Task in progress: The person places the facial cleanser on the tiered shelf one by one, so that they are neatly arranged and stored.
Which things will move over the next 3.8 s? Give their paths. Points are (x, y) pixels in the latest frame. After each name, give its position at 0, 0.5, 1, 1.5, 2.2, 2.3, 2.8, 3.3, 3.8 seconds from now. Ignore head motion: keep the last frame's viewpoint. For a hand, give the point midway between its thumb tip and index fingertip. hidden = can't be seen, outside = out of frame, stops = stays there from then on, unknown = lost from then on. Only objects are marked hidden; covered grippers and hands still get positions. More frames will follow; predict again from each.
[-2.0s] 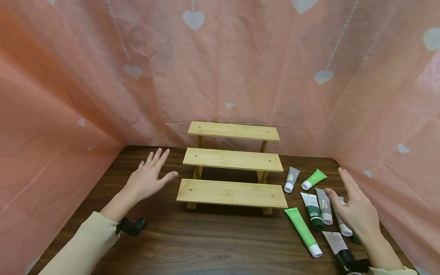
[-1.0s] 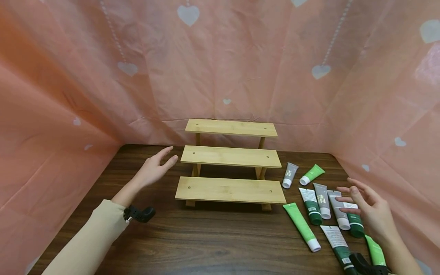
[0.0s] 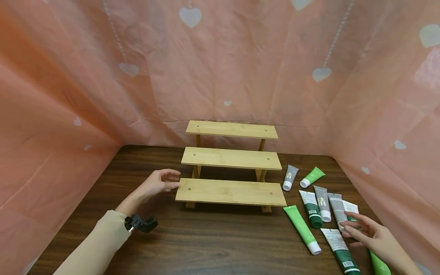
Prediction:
white and dark green cleanser tube: (340, 250) (340, 250) (340, 249) (338, 248) (335, 248) (335, 247) (338, 239) (323, 217) (310, 201)
right hand: (349, 220) (344, 233) (347, 243) (344, 243) (339, 242) (339, 242) (343, 228) (329, 209) (317, 194)

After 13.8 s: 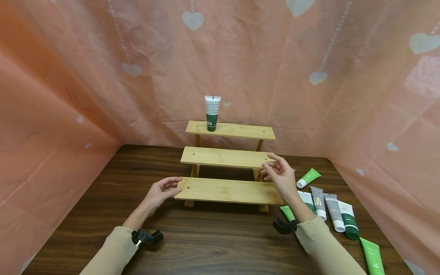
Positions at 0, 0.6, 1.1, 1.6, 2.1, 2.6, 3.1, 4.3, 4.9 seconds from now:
right hand: (270, 160) (288, 167) (310, 175) (317, 187) (322, 197) (320, 203) (314, 205) (306, 205) (309, 203)

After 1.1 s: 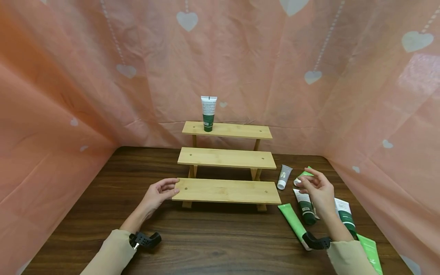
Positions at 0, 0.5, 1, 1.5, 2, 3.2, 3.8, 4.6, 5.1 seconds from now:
white and dark green cleanser tube: (305, 206) (305, 206) (305, 206) (305, 206) (304, 206) (300, 202) (301, 201) (304, 197) (303, 191)
right hand: (307, 174) (314, 185) (319, 195) (317, 201) (311, 203) (303, 203) (307, 202) (309, 198) (307, 194)

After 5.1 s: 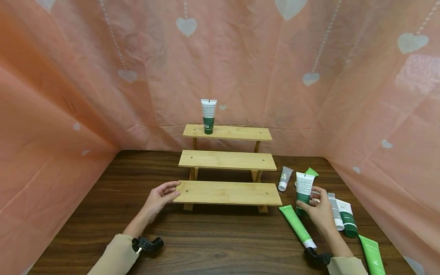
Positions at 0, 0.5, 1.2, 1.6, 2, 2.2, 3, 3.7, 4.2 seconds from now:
white and dark green cleanser tube: (303, 192) (303, 190) (303, 183) (300, 178) (296, 173) (292, 170) (276, 160) (267, 153) (257, 146)
right hand: (308, 195) (308, 192) (307, 186) (304, 181) (300, 175) (297, 172) (281, 163) (273, 154) (262, 146)

